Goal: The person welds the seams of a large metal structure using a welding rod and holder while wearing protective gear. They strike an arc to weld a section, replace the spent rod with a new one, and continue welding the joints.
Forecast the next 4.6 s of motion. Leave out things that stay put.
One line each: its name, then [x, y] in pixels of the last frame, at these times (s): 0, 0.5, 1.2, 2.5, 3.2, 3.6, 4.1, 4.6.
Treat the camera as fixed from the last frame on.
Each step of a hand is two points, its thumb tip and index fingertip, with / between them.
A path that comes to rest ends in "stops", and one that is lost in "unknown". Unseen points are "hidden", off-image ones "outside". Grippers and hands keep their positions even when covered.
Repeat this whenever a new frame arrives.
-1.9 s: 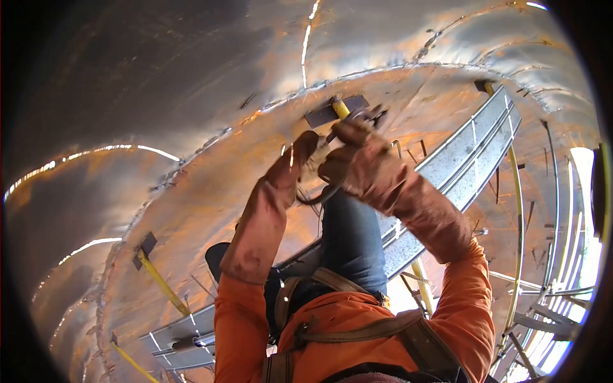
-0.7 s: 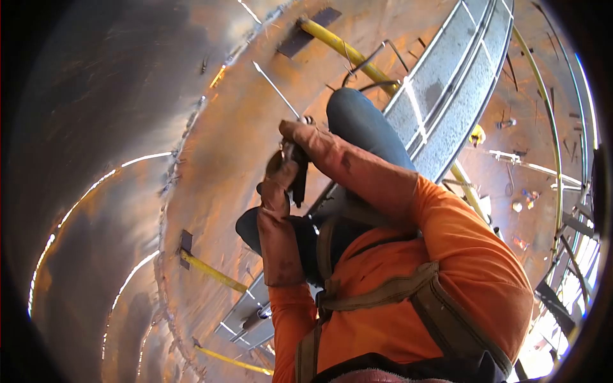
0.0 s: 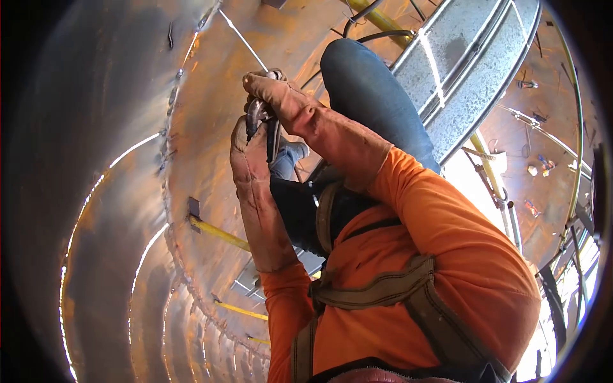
thin welding rod: [243, 40] [254, 37] [242, 40] [235, 41] [239, 46] [238, 47] [236, 51] [235, 41]
left hand: [264, 124]/[261, 112] [268, 123]/[266, 116] [272, 108]/[263, 93] [258, 102]/[258, 93] [266, 113]/[255, 97] [268, 112]/[257, 96] [265, 118]/[251, 101] [262, 104]/[258, 94]
right hand: [249, 81]/[251, 86] [261, 73]/[263, 84] [245, 80]/[254, 90] [243, 81]/[253, 94] [241, 81]/[250, 92] [243, 80]/[246, 91] [246, 88]/[247, 101] [243, 78]/[253, 92]

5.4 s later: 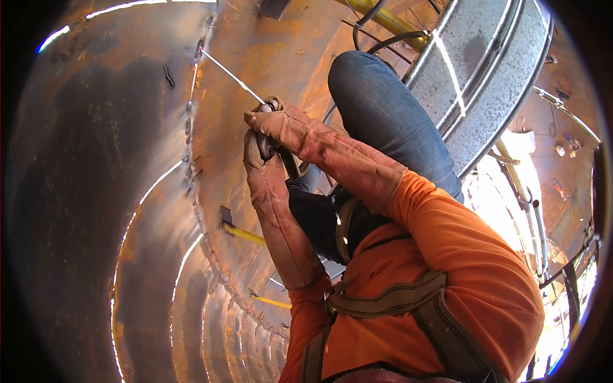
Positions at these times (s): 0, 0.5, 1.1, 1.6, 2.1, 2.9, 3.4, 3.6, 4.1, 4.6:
left hand: [275, 135]/[268, 124] [278, 143]/[266, 129] [265, 132]/[263, 120] [273, 134]/[266, 122] [277, 136]/[266, 123] [272, 129]/[263, 114] [271, 130]/[266, 117] [274, 136]/[263, 123] [272, 137]/[265, 125] [261, 133]/[261, 123]
right hand: [248, 117]/[258, 128] [251, 118]/[256, 127] [249, 116]/[260, 130] [247, 117]/[260, 129] [247, 113]/[255, 124] [247, 115]/[257, 127] [244, 115]/[254, 126] [247, 114]/[251, 116] [244, 120]/[252, 130] [243, 114]/[253, 125]

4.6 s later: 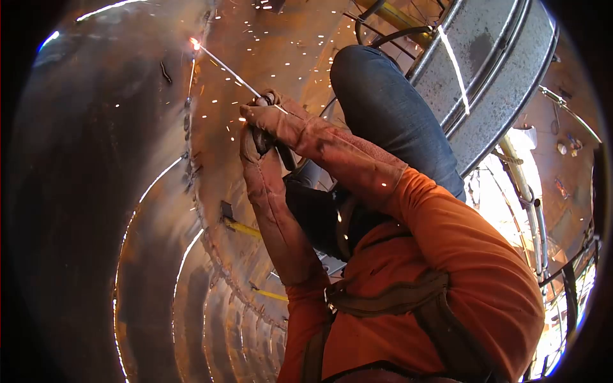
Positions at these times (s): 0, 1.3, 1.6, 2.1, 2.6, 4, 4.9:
welding electrode holder: [264, 124] [263, 124] [262, 123] [263, 123] [262, 123] [261, 122] [271, 138]
thin welding rod: [229, 71] [232, 76] [228, 73] [229, 74] [233, 78] [230, 78] [230, 92]
left hand: [261, 129]/[261, 119] [271, 133]/[259, 120] [254, 128]/[257, 116] [274, 129]/[263, 115] [271, 133]/[260, 123] [267, 132]/[257, 125] [268, 137]/[270, 126]
right hand: [242, 110]/[253, 122] [244, 113]/[248, 120] [239, 110]/[255, 121] [240, 109]/[251, 116] [242, 112]/[249, 119] [259, 99]/[252, 108] [248, 128]/[260, 139]

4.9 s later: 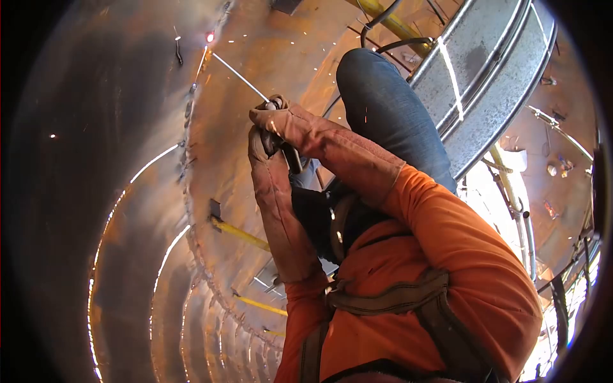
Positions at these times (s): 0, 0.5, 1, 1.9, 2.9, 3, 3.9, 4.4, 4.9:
welding electrode holder: [274, 126] [266, 160] [269, 164] [253, 178] [262, 158] [275, 150] [265, 110] [277, 89] [275, 87]
thin welding rod: [240, 78] [216, 129] [205, 154] [204, 172] [219, 142] [224, 132] [221, 110] [231, 90] [233, 84]
left hand: [271, 125]/[273, 116] [276, 165]/[270, 156] [275, 180]/[263, 172] [290, 226]/[284, 227] [255, 195]/[245, 183] [287, 172]/[270, 159] [262, 224]/[258, 215] [285, 233]/[294, 229] [279, 234]/[290, 230]
right hand: [253, 113]/[264, 125] [248, 166]/[260, 169] [283, 163]/[276, 164] [266, 197]/[262, 192] [259, 161]/[260, 155] [269, 153]/[278, 160] [253, 111]/[260, 111] [269, 87]/[270, 91] [266, 85]/[269, 83]

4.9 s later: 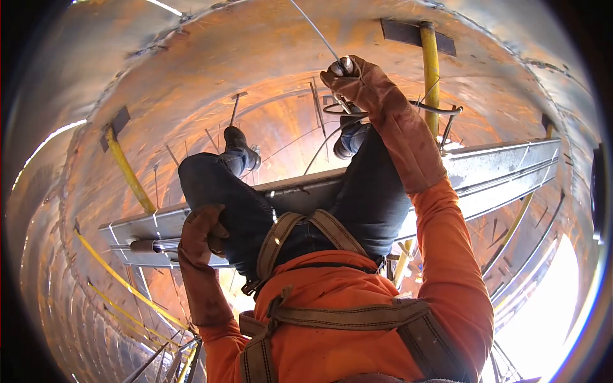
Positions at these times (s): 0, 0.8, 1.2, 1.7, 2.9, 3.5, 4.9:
right hand: [337, 63]/[343, 65] [339, 71]/[335, 71] [324, 75]/[328, 79] [357, 65]/[348, 65] [328, 71]/[330, 71] [323, 72]/[326, 72] [329, 65]/[327, 62]

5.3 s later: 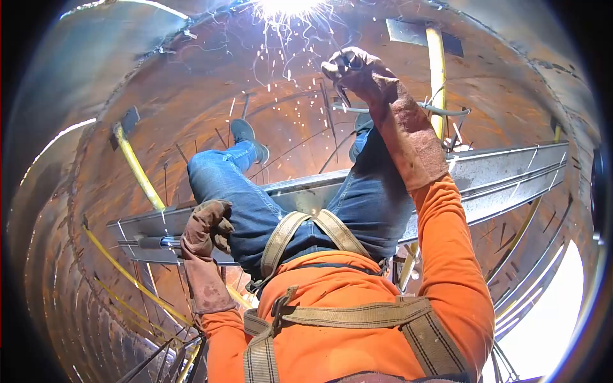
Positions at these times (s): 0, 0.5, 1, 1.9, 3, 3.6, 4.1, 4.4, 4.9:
right hand: [345, 61]/[344, 57] [332, 60]/[336, 62] [330, 60]/[332, 62] [348, 59]/[344, 57] [357, 62]/[345, 59] [330, 63]/[332, 61] [326, 62]/[329, 62] stops

